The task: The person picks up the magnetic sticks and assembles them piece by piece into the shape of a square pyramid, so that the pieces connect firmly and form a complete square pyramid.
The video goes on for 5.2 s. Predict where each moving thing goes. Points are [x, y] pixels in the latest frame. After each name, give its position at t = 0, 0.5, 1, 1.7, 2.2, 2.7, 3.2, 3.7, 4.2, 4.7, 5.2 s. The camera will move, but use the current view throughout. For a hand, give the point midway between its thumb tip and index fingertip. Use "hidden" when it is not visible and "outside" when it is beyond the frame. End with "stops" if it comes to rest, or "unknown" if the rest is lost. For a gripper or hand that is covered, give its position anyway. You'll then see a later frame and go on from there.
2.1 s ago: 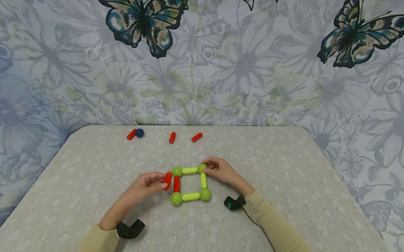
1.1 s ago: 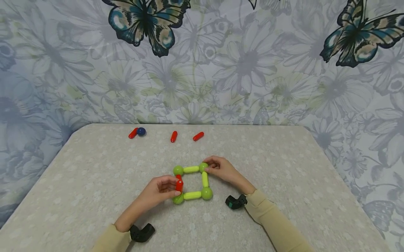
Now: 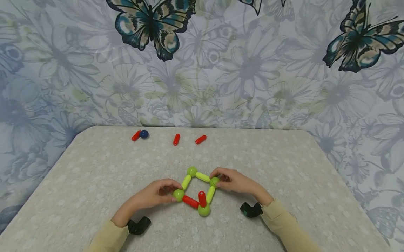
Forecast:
square magnetic frame with green balls: [197, 190] [202, 190] [202, 191] [202, 191] [202, 191] [202, 191] [202, 191] [202, 191] [202, 191] [202, 195] [205, 193]
red magnetic stick: [202, 199] [214, 196] [214, 196] [214, 196] [214, 196] [214, 196] [214, 196] [214, 196] [214, 196] [219, 183] [217, 174]
red magnetic stick: [177, 139] [177, 139] [177, 139] [172, 148] [180, 184] [186, 193] [188, 192] [189, 193] [188, 193] [204, 204] [214, 199]
right hand: [208, 182] [209, 174] [208, 175] [208, 175] [209, 174] [208, 174] [209, 174] [212, 173] [211, 204] [213, 185] [212, 177]

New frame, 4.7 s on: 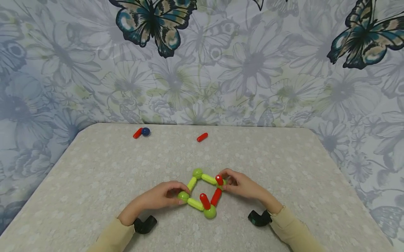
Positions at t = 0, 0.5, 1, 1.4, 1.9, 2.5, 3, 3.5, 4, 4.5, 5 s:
red magnetic stick: [220, 181] [218, 172] [218, 173] [218, 173] [218, 173] [218, 173] [218, 173] [218, 173] [218, 173] [217, 172] [204, 169]
red magnetic stick: [205, 202] [215, 197] [215, 197] [215, 197] [215, 197] [215, 197] [215, 197] [215, 197] [215, 197] [215, 197] [218, 187]
red magnetic stick: [202, 137] [202, 137] [202, 137] [205, 135] [196, 141] [188, 169] [191, 193] [191, 193] [191, 194] [191, 193] [201, 204]
left hand: [182, 197] [187, 202] [187, 139] [199, 134] [191, 143] [186, 167] [189, 192] [189, 194] [184, 177] [190, 175] [184, 193]
right hand: [214, 183] [213, 174] [213, 175] [213, 175] [212, 175] [212, 175] [212, 175] [212, 175] [215, 172] [216, 200] [215, 189]

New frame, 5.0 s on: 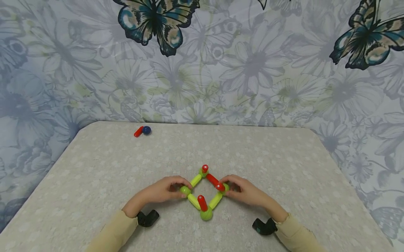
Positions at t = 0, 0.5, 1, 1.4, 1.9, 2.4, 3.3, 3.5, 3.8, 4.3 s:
red magnetic stick: [205, 169] [196, 167] [196, 168] [196, 168] [196, 168] [196, 168] [196, 168] [196, 168] [191, 173] [190, 174]
red magnetic stick: [220, 186] [219, 172] [219, 172] [219, 172] [219, 172] [219, 172] [219, 172] [219, 172] [215, 174] [214, 176]
red magnetic stick: [203, 203] [217, 193] [217, 194] [217, 194] [217, 194] [217, 194] [217, 194] [217, 194] [216, 197] [212, 189]
red magnetic stick: [139, 132] [139, 132] [139, 132] [139, 132] [137, 131] [141, 147] [192, 187] [191, 187] [190, 195] [197, 194]
left hand: [185, 192] [189, 197] [159, 151] [133, 128] [130, 132] [138, 149] [190, 187] [189, 187] [188, 194] [195, 192]
right hand: [216, 188] [213, 171] [213, 172] [213, 172] [214, 171] [214, 171] [214, 171] [221, 170] [213, 194] [204, 192]

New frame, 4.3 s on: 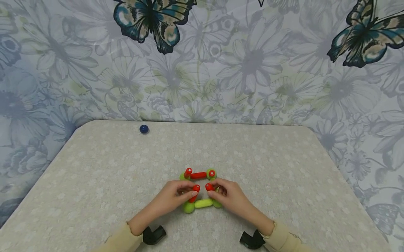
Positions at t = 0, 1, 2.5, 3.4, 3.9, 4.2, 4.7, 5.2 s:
red magnetic stick: [188, 173] [188, 173] [194, 181] [193, 181] [193, 182] [193, 182] [193, 182] hidden
red magnetic stick: [211, 174] [211, 174] [207, 180] stops
dark blue magnetic ball: [144, 129] [144, 129] [144, 129] [144, 129] [144, 129] [144, 130] [151, 139] [192, 177]
left hand: [193, 191] [179, 176] [191, 182] [190, 180] [136, 128] [142, 127] [150, 139] [190, 177]
right hand: [202, 191] [213, 179] [202, 180] [205, 195] [203, 181] stops

